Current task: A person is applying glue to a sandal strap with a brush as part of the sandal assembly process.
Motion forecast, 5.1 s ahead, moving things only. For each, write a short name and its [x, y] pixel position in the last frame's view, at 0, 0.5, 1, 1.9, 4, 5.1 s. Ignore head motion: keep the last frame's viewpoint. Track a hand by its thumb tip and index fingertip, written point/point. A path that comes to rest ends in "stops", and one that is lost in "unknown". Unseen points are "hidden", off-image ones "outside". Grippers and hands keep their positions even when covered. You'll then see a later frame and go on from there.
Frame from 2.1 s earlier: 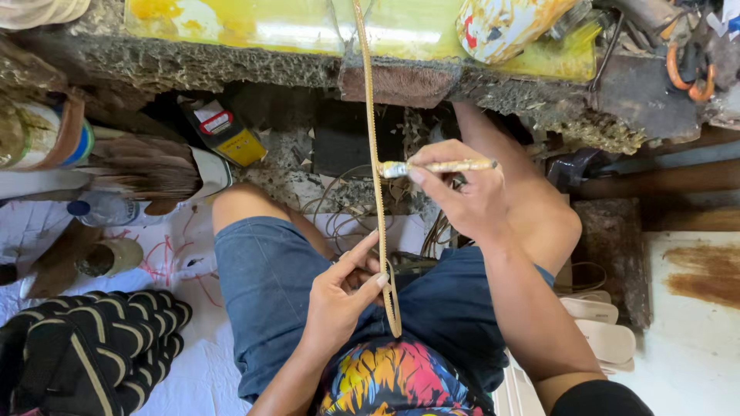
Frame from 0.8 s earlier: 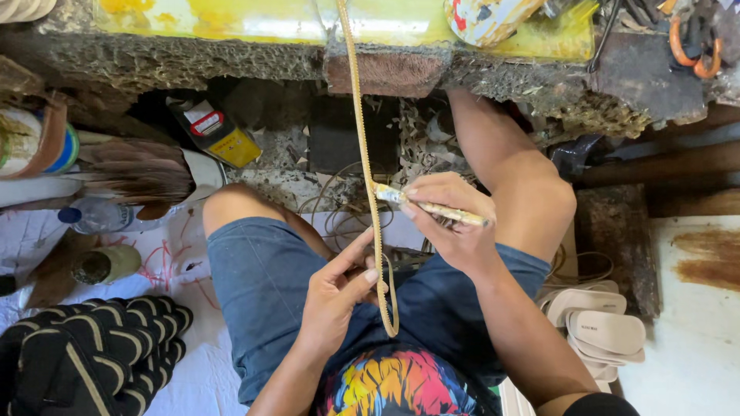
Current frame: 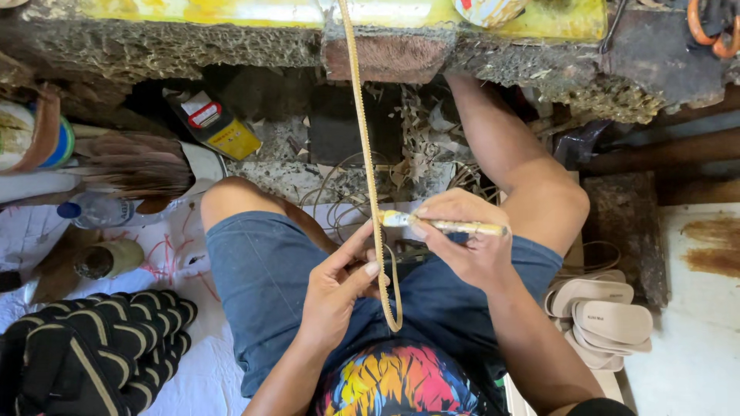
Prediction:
small wooden glue brush: [442, 225] [438, 232] [444, 254] [415, 110] outside [417, 151]
long tan sandal strap: [369, 168] [368, 170] [371, 172] [369, 163] [330, 19] [345, 95]
left hand: [377, 266]/[371, 223] [379, 267]/[372, 223] [382, 267]/[374, 225] [379, 270]/[375, 226] [349, 81]/[344, 68] [360, 246]/[361, 229]
right hand: [414, 224]/[419, 218] [411, 230]/[417, 222] [412, 252]/[422, 246] [387, 104]/[391, 110] outside [389, 166]/[392, 155]

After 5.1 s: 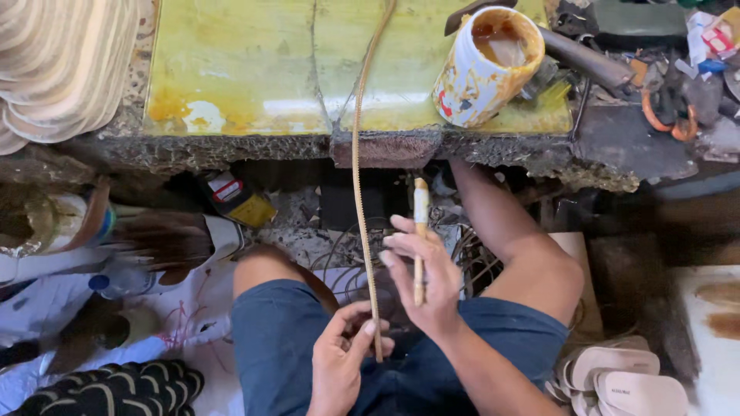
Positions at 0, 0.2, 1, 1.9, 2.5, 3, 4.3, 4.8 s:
small wooden glue brush: [420, 240] [555, 204] [619, 27] [409, 172] [412, 178] [410, 190] [412, 166] [414, 181]
long tan sandal strap: [356, 185] [357, 188] [358, 190] [356, 201] stops
left hand: [372, 323]/[373, 305] [365, 326]/[360, 299] [358, 335]/[356, 306] [347, 348]/[349, 316] [345, 348]/[348, 316] [345, 349]/[350, 317] [333, 348]/[343, 319] [333, 349]/[342, 319]
right hand: [395, 254]/[398, 245] [541, 202]/[539, 176] [587, 25]/[581, 32] [396, 173]/[396, 157] [398, 178]/[395, 166] [395, 191]/[390, 180] [397, 166]/[392, 160] [399, 182]/[393, 177]

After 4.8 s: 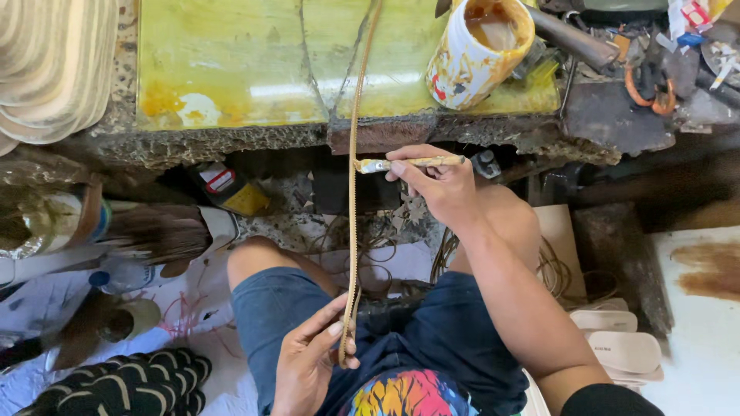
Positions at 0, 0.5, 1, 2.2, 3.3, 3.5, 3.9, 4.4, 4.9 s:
small wooden glue brush: [410, 163] [411, 176] [409, 171] [414, 191] [408, 200] [409, 208] [575, 81] [552, 18] [419, 222]
right hand: [396, 164]/[390, 159] [396, 176]/[391, 173] [395, 173]/[388, 168] [401, 193]/[394, 187] [394, 202]/[388, 200] [393, 212]/[388, 209] [534, 70]/[525, 73] [552, 9]/[554, 32] [407, 221]/[402, 214]

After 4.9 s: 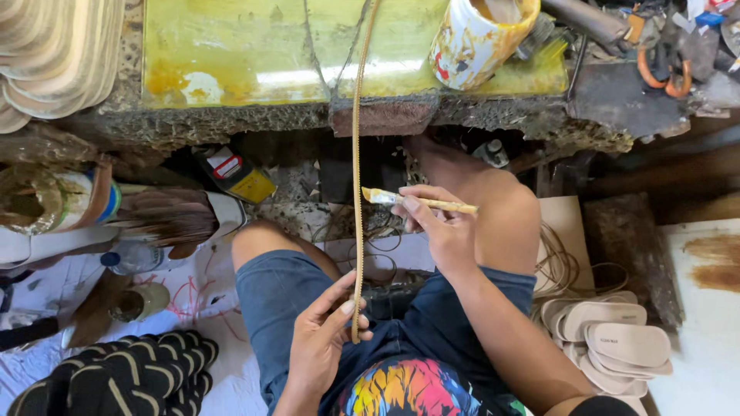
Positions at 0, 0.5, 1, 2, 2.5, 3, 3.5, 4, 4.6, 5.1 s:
small wooden glue brush: [419, 202] [415, 210] [414, 232] [413, 238] [410, 266] [411, 287] [412, 245] [406, 199] [410, 215] [422, 291]
long tan sandal strap: [356, 173] [354, 176] [353, 180] [352, 183] [350, 187] [352, 185] [354, 180] [356, 181] [353, 186] [356, 196]
right hand: [407, 202]/[401, 194] [399, 209]/[392, 204] [398, 233]/[392, 231] [393, 237]/[389, 232] [390, 266]/[388, 260] [389, 286]/[389, 281] [391, 243]/[387, 242] [383, 199]/[382, 195] [388, 218]/[385, 218] [402, 288]/[400, 283]

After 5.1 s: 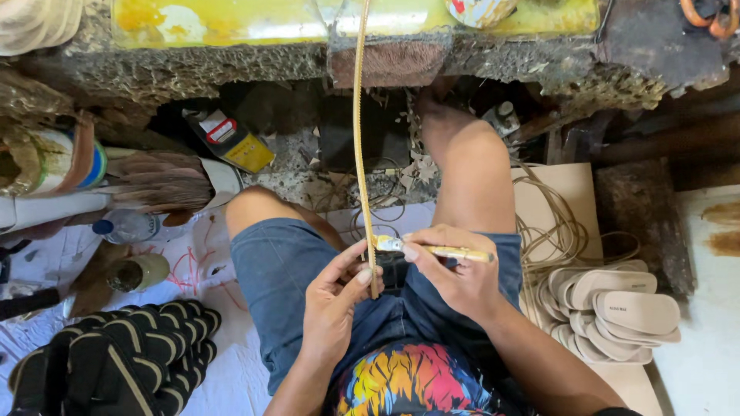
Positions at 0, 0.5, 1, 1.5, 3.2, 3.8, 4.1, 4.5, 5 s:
small wooden glue brush: [431, 250] [431, 268] [431, 252] [481, 169] hidden [411, 120] [412, 122] [397, 112] [419, 125]
long tan sandal strap: [358, 150] [361, 162] [362, 163] [362, 155] [358, 26] [355, 7] [350, 3] [361, 52] [365, 94]
left hand: [368, 273]/[365, 243] [369, 271]/[369, 247] [370, 271]/[370, 247] [369, 277]/[367, 251] [358, 98]/[356, 90] [362, 76]/[358, 71] [355, 70]/[352, 67] [379, 204]/[385, 185] [376, 246]/[375, 220]
right hand: [410, 246]/[407, 241] [407, 265]/[405, 258] [408, 249]/[407, 245] [463, 174]/[455, 152] unknown

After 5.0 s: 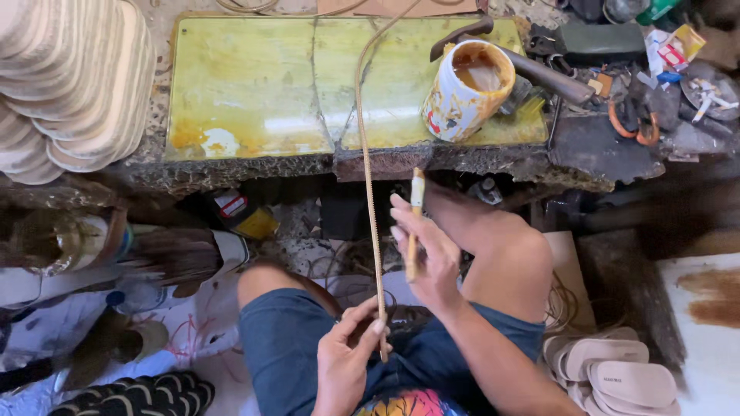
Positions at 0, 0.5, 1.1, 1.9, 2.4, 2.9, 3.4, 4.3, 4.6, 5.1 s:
small wooden glue brush: [414, 224] [554, 80] [528, 148] [416, 184] [412, 192] [414, 174] [411, 195] [517, 46] [561, 55] [417, 206]
long tan sandal strap: [369, 191] [360, 197] [362, 201] [361, 203] [358, 203] [360, 204] [359, 206] [358, 199] [358, 203] [363, 208]
left hand: [380, 322]/[377, 296] [359, 333]/[356, 302] [355, 337]/[356, 307] [356, 338]/[358, 308] [356, 337]/[358, 308] [355, 340]/[357, 309] [355, 340]/[357, 309] [355, 338]/[357, 308] [354, 338]/[357, 308] [360, 337]/[364, 306]
right hand: [396, 231]/[395, 213] [534, 73]/[532, 72] [511, 136]/[503, 146] [405, 181]/[401, 175] [400, 192]/[396, 184] [402, 171]/[399, 165] [398, 196]/[394, 191] [499, 44]/[499, 55] [536, 47]/[532, 64] [410, 203]/[403, 197]

